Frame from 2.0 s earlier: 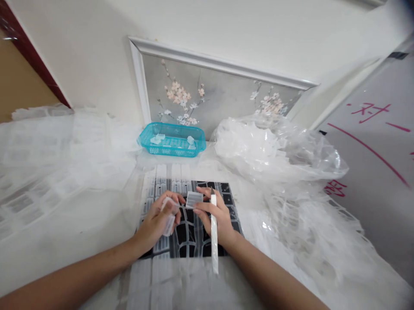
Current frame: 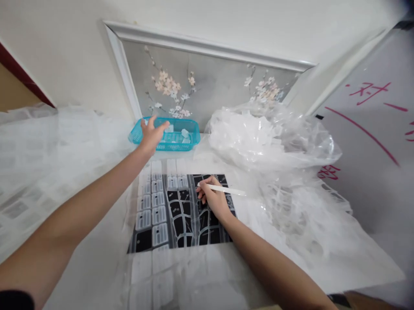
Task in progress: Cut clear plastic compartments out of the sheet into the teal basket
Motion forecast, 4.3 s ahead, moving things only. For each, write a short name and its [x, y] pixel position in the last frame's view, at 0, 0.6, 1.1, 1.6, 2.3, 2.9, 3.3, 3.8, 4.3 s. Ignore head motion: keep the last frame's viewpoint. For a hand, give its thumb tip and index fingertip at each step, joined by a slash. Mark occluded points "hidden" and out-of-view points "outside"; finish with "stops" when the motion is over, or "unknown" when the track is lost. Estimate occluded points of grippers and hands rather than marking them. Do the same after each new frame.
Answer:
white craft knife: [221, 189] [213, 191] [213, 189] [210, 188] [198, 193] [203, 194] [213, 195] [223, 194] [230, 198]
clear plastic compartment: [183, 182] [176, 173] [171, 167] [143, 145] [174, 182] [185, 192] [192, 196] [196, 198] [203, 192]
left hand: [170, 121]/[169, 120] [186, 187]/[193, 185] [166, 156]/[167, 159] [136, 135]/[138, 139] [172, 168]/[175, 163] [181, 182]/[184, 173] [179, 191]/[193, 183] [183, 191]/[192, 185] [180, 159]/[180, 159]
right hand: [201, 182]/[204, 185] [194, 186]/[198, 190] [195, 186]/[198, 188] [195, 185]/[198, 189] [183, 184]/[184, 174] [187, 183]/[187, 185] [191, 183]/[189, 182] [197, 179]/[195, 179] [211, 185]/[201, 185]

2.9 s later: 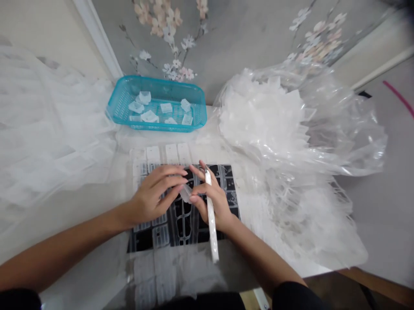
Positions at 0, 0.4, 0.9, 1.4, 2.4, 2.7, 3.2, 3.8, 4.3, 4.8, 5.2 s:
white craft knife: [211, 214] [228, 230] [244, 239] [257, 256] [193, 136] [216, 179] [212, 189] [210, 187] [222, 167] [216, 167] [215, 167]
clear plastic compartment: [186, 193] [194, 200] [198, 202] [207, 197] [168, 103] [163, 100] stops
clear plastic compartment: [173, 177] [173, 177] [173, 177] [173, 177] [173, 177] [168, 173] [160, 166] [148, 157] hidden hidden hidden
clear plastic compartment: hidden hidden hidden hidden hidden hidden hidden hidden [185, 161] [175, 147] [164, 134]
left hand: [181, 191]/[187, 182] [180, 208]/[200, 209] [186, 213]/[200, 212] [182, 175]/[182, 176] [204, 231]/[217, 230] [172, 178]/[177, 177] [173, 183]/[181, 178] [147, 149]/[156, 155] [189, 151]/[186, 149] [189, 166]/[193, 163] [189, 167]/[192, 165]
right hand: [190, 197]/[191, 199] [196, 206]/[194, 207] [207, 208]/[205, 210] [226, 221]/[216, 231] [178, 110]/[181, 101] [206, 165]/[201, 172] [188, 186]/[194, 190] [189, 186]/[195, 189] [202, 166]/[208, 169] [199, 167]/[204, 170] [199, 167]/[203, 170]

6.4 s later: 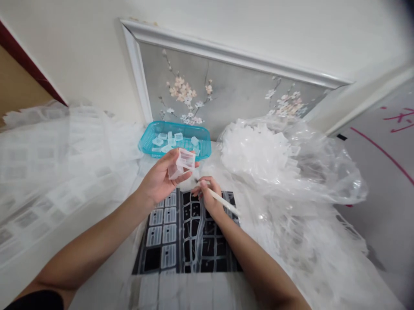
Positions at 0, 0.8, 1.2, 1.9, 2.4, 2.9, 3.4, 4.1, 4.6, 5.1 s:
white craft knife: [219, 198] [246, 238] [250, 256] [271, 273] [260, 268] [248, 249] [217, 232] [207, 144] [213, 191] [217, 195]
clear plastic compartment: [175, 171] hidden hidden [164, 184] [169, 203] [189, 201] [194, 204] [196, 128] hidden hidden
clear plastic compartment: [186, 159] [212, 192] [215, 210] [228, 216] [220, 210] [212, 198] [205, 194] [199, 127] hidden hidden
left hand: [181, 151]/[185, 152] [196, 201]/[208, 197] [199, 216]/[207, 213] [188, 184]/[186, 185] [193, 205]/[195, 204] [180, 166]/[210, 181] [187, 173]/[215, 181] [204, 207]/[207, 227] [179, 206]/[175, 209] [184, 189]/[193, 186]
right hand: [203, 181]/[199, 182] [213, 204]/[213, 206] [210, 219]/[208, 217] [232, 235]/[227, 239] [225, 225]/[220, 231] [222, 212]/[212, 215] [196, 215]/[198, 206] [197, 133]/[204, 130] [205, 178]/[201, 182] [198, 194]/[200, 196]

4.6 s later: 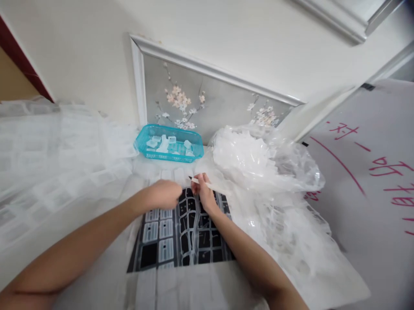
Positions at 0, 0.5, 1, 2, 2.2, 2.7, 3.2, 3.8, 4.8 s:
white craft knife: [208, 185] [211, 190] [208, 189] [215, 182] [214, 182] [212, 180] [255, 200] [238, 200] [235, 205]
clear plastic compartment: hidden hidden hidden hidden hidden [192, 165] [194, 153] [209, 164] [207, 172]
left hand: [177, 201]/[172, 204] [180, 187]/[188, 184] [184, 189]/[189, 188] [193, 175]/[197, 172] [192, 176]/[196, 176] [195, 164]/[196, 165] [186, 142]/[191, 144] [197, 165]/[207, 156] [200, 172]/[204, 176]
right hand: [201, 173]/[197, 178] [194, 190]/[196, 192] [192, 190]/[195, 191] [201, 181]/[200, 182] [200, 180]/[199, 183] [199, 180]/[199, 182] [236, 162]/[224, 152] [209, 174]/[213, 174] [208, 177]/[203, 180]

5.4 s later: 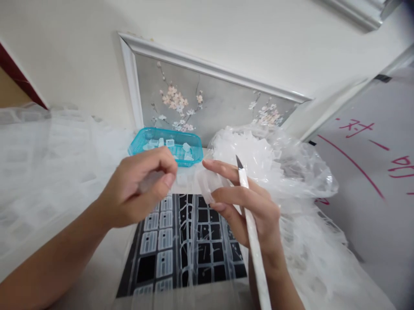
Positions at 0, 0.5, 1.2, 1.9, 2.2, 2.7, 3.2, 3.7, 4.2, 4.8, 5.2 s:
white craft knife: [253, 234] [249, 239] [240, 223] [242, 204] [211, 212] [208, 202] [202, 153] [186, 190] [187, 179] [208, 181] [207, 181]
clear plastic compartment: [151, 180] [157, 199] [170, 181] [173, 175] [176, 174] [185, 172] [191, 150] hidden hidden hidden hidden
clear plastic compartment: [210, 185] [204, 187] [211, 170] [220, 152] [188, 170] [191, 167] [201, 124] hidden hidden hidden hidden
left hand: [173, 173]/[172, 185] [181, 196]/[182, 203] [183, 190]/[184, 188] [180, 145]/[197, 159] [178, 146]/[193, 155] [180, 147]/[198, 154] [148, 131]/[165, 134] [138, 133]/[149, 131] [159, 137]/[162, 138] [182, 178]/[188, 179] [185, 181]/[190, 180]
right hand: [214, 199]/[208, 210] [208, 201]/[204, 207] [212, 178]/[208, 178] [226, 164]/[219, 158] [191, 185]/[181, 182] [191, 175]/[187, 168] [199, 132]/[200, 126] [171, 160]/[175, 144] [197, 171]/[190, 171] [191, 182]/[194, 183] [190, 183]/[194, 184]

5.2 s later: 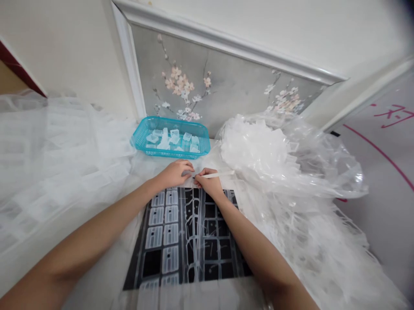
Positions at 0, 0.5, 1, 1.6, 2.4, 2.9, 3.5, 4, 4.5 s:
white craft knife: [214, 175] [214, 175] [212, 180] [212, 178] outside outside outside outside outside
clear plastic compartment: [188, 173] [167, 135] [176, 140] [160, 138] hidden hidden hidden hidden hidden
left hand: [191, 175]/[196, 174] [163, 134]/[164, 135] [162, 128]/[169, 126] [161, 128]/[155, 123] outside outside outside outside outside
right hand: [196, 177]/[200, 178] [196, 178]/[200, 179] [197, 179]/[198, 181] [197, 177]/[199, 179] outside outside outside outside outside

